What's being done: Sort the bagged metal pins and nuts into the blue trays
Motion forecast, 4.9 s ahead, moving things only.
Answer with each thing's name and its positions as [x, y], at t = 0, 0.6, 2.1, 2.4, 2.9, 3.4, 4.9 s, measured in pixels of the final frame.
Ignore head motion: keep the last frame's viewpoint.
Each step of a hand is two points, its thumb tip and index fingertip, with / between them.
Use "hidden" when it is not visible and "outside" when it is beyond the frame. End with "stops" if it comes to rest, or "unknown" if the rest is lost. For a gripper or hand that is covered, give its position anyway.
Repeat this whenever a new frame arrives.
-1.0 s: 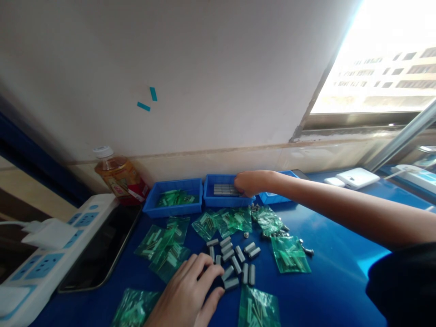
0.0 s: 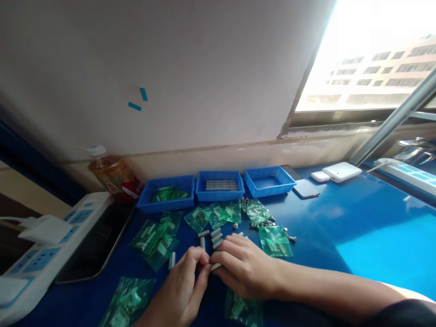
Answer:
blue plastic tray with metal pins: [219, 186] [219, 186] [219, 186] [220, 187] [223, 188] [232, 188] [222, 185]
silver metal pin: [215, 267] [214, 259] [217, 268] [218, 270] [220, 274] [221, 276] [208, 258]
left hand: [203, 265]/[207, 266] [209, 260]/[209, 270] [214, 269]/[212, 272] [214, 271]/[213, 274] [216, 275]/[215, 279] [218, 277]/[215, 280] [207, 259]/[206, 259]
right hand: [216, 270]/[212, 266] [218, 273]/[213, 254] [246, 183]/[239, 181] [245, 194]/[239, 184] [238, 204]/[243, 195] [222, 208]/[231, 204] [213, 195]/[221, 191]

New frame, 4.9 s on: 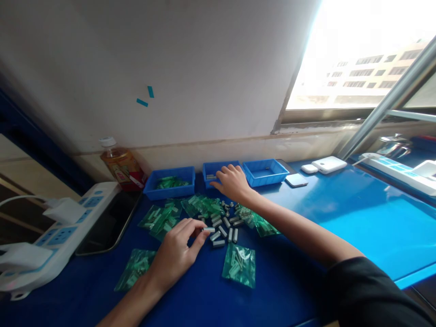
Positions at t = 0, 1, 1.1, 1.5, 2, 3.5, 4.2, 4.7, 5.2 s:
left hand: [208, 230]/[207, 232] [209, 238]/[213, 235] [209, 236]/[210, 236] [206, 229]/[206, 232] [205, 231]/[207, 221] [205, 235]/[210, 234] [204, 227]/[203, 229] [214, 238]/[217, 251] [217, 242]/[219, 245]
right hand: [213, 182]/[220, 179] [217, 236]/[215, 236] [217, 240]/[214, 233] [211, 234]/[204, 224] [227, 169]/[221, 169] [218, 172]/[210, 174] [229, 244]/[219, 241] [223, 242]/[219, 242] [224, 243]/[221, 237]

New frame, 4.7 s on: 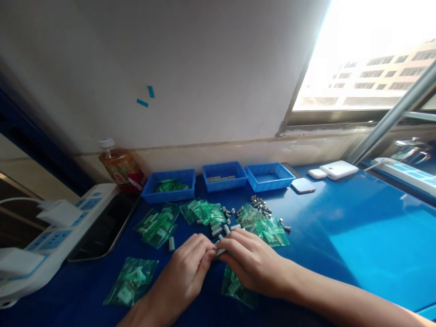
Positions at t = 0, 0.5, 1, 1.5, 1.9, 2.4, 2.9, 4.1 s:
silver metal pin: [218, 246] [218, 253] [220, 255] [215, 248] hidden hidden hidden hidden
silver metal pin: [221, 252] [221, 252] [221, 252] [221, 252] [221, 252] [216, 254] [217, 255] [209, 245]
left hand: [212, 249]/[216, 263] [215, 254]/[218, 257] [215, 260]/[217, 254] [216, 254]/[215, 251] [211, 252]/[213, 248] [206, 250]/[208, 249] [205, 255]/[212, 253] [207, 251]/[211, 242]
right hand: [222, 255]/[218, 254] [223, 256]/[220, 249] [227, 259]/[221, 256] [223, 237]/[218, 235] [232, 172]/[227, 171] [230, 174]/[226, 175] [229, 175]/[222, 177] [214, 245]/[213, 247]

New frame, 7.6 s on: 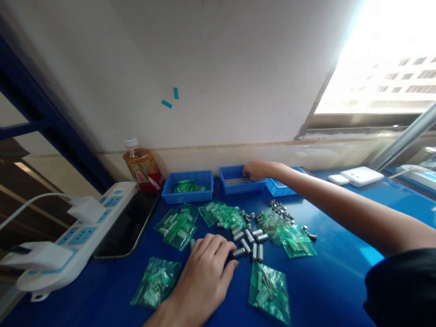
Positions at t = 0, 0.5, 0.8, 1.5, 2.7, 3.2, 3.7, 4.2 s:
silver metal pin: [239, 253] [241, 247] [246, 245] [242, 259] hidden hidden hidden hidden
left hand: [232, 260]/[238, 253] [238, 250]/[238, 256] [241, 260]/[247, 250] [242, 264]/[244, 262] [240, 257]/[240, 254] [243, 264]/[242, 263] [242, 262]/[242, 260] [227, 240]/[230, 226]
right hand: [253, 175]/[245, 177] [250, 255]/[247, 247] [253, 255]/[256, 259] [252, 260]/[248, 260] [237, 174]/[235, 173] [237, 177]/[232, 176] [231, 179]/[226, 180] [250, 177]/[235, 173]

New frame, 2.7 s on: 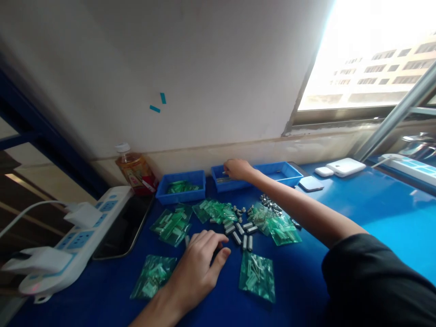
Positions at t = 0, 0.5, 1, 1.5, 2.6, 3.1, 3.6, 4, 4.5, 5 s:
silver metal pin: [237, 238] [237, 238] [237, 238] [237, 238] [239, 232] [226, 234] [221, 172] hidden hidden hidden
left hand: [229, 248]/[229, 245] [231, 254]/[232, 253] [230, 252]/[232, 251] [217, 234]/[221, 221] [230, 249]/[236, 235] [223, 236]/[224, 240] [221, 236]/[221, 226] [224, 242]/[225, 233] stops
right hand: [228, 172]/[227, 171] [229, 175]/[224, 174] [223, 178]/[219, 179] [239, 174]/[225, 171] [246, 243]/[244, 245] [236, 239]/[228, 237] [223, 170]/[219, 169] [226, 171]/[220, 170] [228, 176]/[223, 176] [226, 176]/[215, 175]

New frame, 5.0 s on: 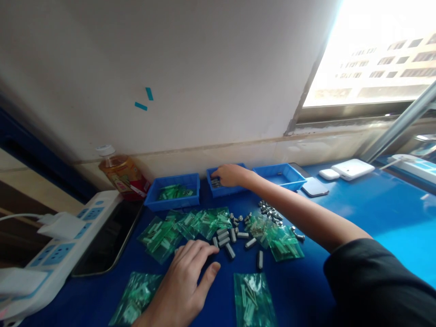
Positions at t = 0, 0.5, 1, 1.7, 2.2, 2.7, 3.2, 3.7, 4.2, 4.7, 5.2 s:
left hand: [217, 264]/[220, 252] [218, 264]/[221, 253] [217, 267]/[221, 254] [218, 266]/[221, 253] [217, 267]/[222, 255] [216, 267]/[221, 253] [217, 268]/[222, 254] [216, 267]/[222, 253] [216, 265]/[222, 253] [217, 263]/[222, 251] [219, 266]/[227, 243]
right hand: [223, 180]/[211, 178] [223, 178]/[215, 177] [229, 177]/[225, 176] [231, 180]/[220, 181] [228, 181]/[221, 181] [225, 182]/[219, 182] [224, 183]/[213, 181] [228, 182]/[217, 184] [225, 183]/[218, 185] [217, 180]/[222, 188] [214, 185]/[219, 190]

